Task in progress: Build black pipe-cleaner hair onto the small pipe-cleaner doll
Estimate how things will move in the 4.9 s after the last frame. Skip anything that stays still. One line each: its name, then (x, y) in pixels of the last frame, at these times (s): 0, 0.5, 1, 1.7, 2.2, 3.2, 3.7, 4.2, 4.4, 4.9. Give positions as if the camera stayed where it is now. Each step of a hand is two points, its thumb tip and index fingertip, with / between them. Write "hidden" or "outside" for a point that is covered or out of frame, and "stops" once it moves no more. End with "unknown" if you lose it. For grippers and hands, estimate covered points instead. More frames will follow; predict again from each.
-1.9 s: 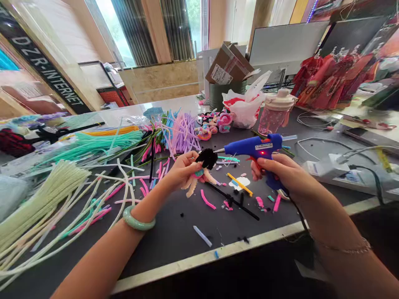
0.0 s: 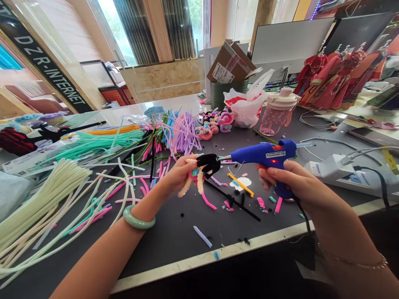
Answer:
blue hot glue gun: (271, 155) (270, 158) (268, 161) (272, 148) (267, 150) (260, 153) (260, 153) (261, 154) (260, 156) (247, 146)
left hand: (201, 164)/(206, 165) (201, 162)/(204, 165) (201, 163)/(201, 166) (205, 157)/(204, 162) (206, 160)/(201, 161) (209, 161)/(195, 156) (210, 160)/(198, 156) (206, 156)/(201, 157) stops
right hand: (262, 169)/(268, 185) (261, 174)/(268, 189) (259, 175)/(264, 191) (258, 167)/(252, 169) (256, 166)/(249, 170) (248, 165)/(244, 171) (249, 167)/(246, 171) (248, 165)/(246, 169) (248, 166)/(247, 169) (241, 151)/(243, 158)

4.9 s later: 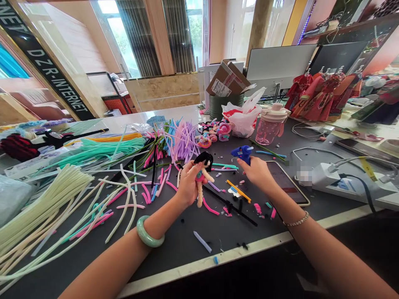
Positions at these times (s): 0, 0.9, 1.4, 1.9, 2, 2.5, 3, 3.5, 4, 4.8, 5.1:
small pipe-cleaner doll with black hair: (202, 172) (203, 173) (203, 173) (211, 175) (211, 175) (212, 177) (213, 178) stops
left hand: (205, 162)/(201, 165) (205, 162)/(201, 166) (205, 162)/(198, 168) (215, 170)/(207, 174) (215, 170)/(207, 174) (214, 169)/(205, 174) (213, 169)/(207, 176) stops
right hand: (239, 159)/(241, 166) (238, 165)/(245, 170) (247, 174)/(258, 178) (218, 174)/(219, 175) (218, 174)/(220, 175) (226, 172)/(222, 174) (226, 169)/(226, 172) (227, 168)/(229, 172) (230, 167)/(233, 169) (234, 165)/(237, 167) (234, 165)/(237, 168)

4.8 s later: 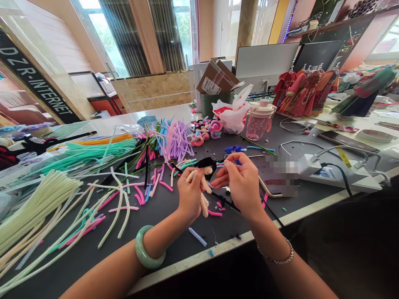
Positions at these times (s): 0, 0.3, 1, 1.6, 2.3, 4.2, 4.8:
small pipe-cleaner doll with black hair: (205, 177) (205, 177) (204, 176) (204, 176) (207, 176) (196, 173) (200, 172)
right hand: (224, 160)/(227, 162) (224, 161)/(227, 163) (225, 171)/(223, 171) (221, 174)/(214, 175) (217, 177)/(211, 174) (202, 185)/(195, 168) (205, 183)/(198, 171)

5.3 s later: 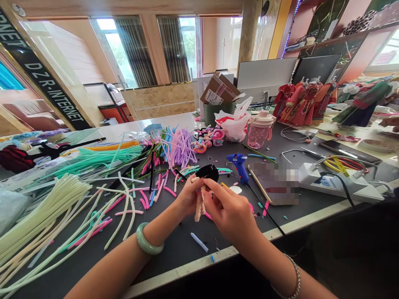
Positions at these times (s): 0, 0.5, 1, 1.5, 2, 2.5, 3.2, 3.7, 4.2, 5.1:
small pipe-cleaner doll with black hair: (204, 181) (207, 179) (206, 178) (206, 177) (206, 177) (202, 176) (179, 165) (156, 158) (159, 160) (175, 162)
left hand: (206, 178)/(204, 187) (217, 181)/(203, 182) (211, 182)/(201, 180) (212, 179)/(200, 179) (212, 180)/(200, 179) (210, 176)/(198, 179) (183, 156)/(176, 165) (156, 148)/(156, 160) (160, 149)/(157, 161) (180, 163)/(174, 164)
right hand: (206, 193)/(202, 183) (211, 186)/(214, 180) (213, 179)/(215, 177) (218, 181)/(218, 181) (231, 177)/(225, 182) (237, 174)/(233, 177) (246, 175)/(246, 176) (225, 189)/(223, 193) (241, 177)/(247, 176) (235, 169)/(236, 172)

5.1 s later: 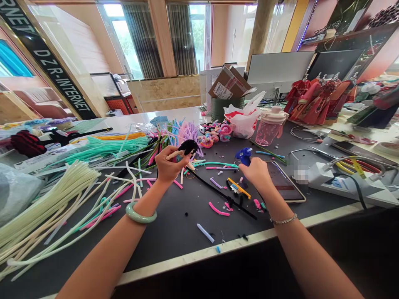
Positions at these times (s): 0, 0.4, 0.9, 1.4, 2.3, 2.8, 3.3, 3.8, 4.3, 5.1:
small pipe-cleaner doll with black hair: (184, 154) (194, 161) (195, 161) (194, 159) (193, 158) (193, 157) (195, 157) (195, 157) (195, 157) (200, 163)
blue hot glue gun: (244, 156) (257, 149) (250, 154) (244, 152) (243, 153) (242, 154) (241, 155) (237, 155) (240, 155) (249, 151)
left hand: (189, 155)/(183, 156) (196, 165)/(191, 160) (198, 165)/(193, 160) (198, 162)/(192, 158) (196, 161)/(190, 159) (196, 159)/(190, 160) (199, 161)/(191, 161) (201, 160)/(192, 162) (201, 159)/(190, 162) (201, 168)/(197, 162)
right hand: (242, 165)/(243, 168) (247, 158)/(245, 160) (241, 166)/(239, 172) (237, 164)/(237, 171) (235, 164)/(242, 174) (234, 166)/(241, 175) (233, 166)/(240, 175) (231, 167)/(239, 177) (233, 165)/(240, 175) (240, 162)/(241, 171)

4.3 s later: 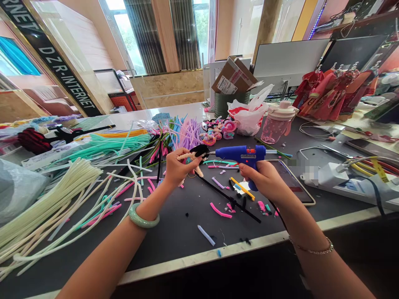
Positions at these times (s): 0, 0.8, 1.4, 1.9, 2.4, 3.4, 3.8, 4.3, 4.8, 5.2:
small pipe-cleaner doll with black hair: (196, 156) (201, 162) (207, 169) (206, 169) (207, 169) (207, 167) (204, 166) (201, 162) (195, 158) (195, 156)
blue hot glue gun: (244, 155) (254, 152) (251, 156) (246, 153) (249, 153) (260, 150) (262, 151) (257, 151) (249, 148) (245, 148)
left hand: (202, 159)/(191, 161) (202, 168)/(198, 161) (207, 172)/(206, 167) (207, 171)/(205, 167) (207, 171)/(205, 166) (206, 171)/(203, 165) (205, 170)/(201, 162) (202, 167)/(198, 159) (200, 160)/(194, 157) (200, 158)/(193, 160)
right hand: (236, 166)/(243, 175) (244, 163)/(245, 171) (244, 169)/(250, 175) (241, 167)/(249, 175) (244, 164)/(254, 173) (254, 160)/(263, 172) (256, 161)/(262, 172) (251, 161)/(260, 172) (242, 158)/(253, 170) (238, 159)/(249, 169)

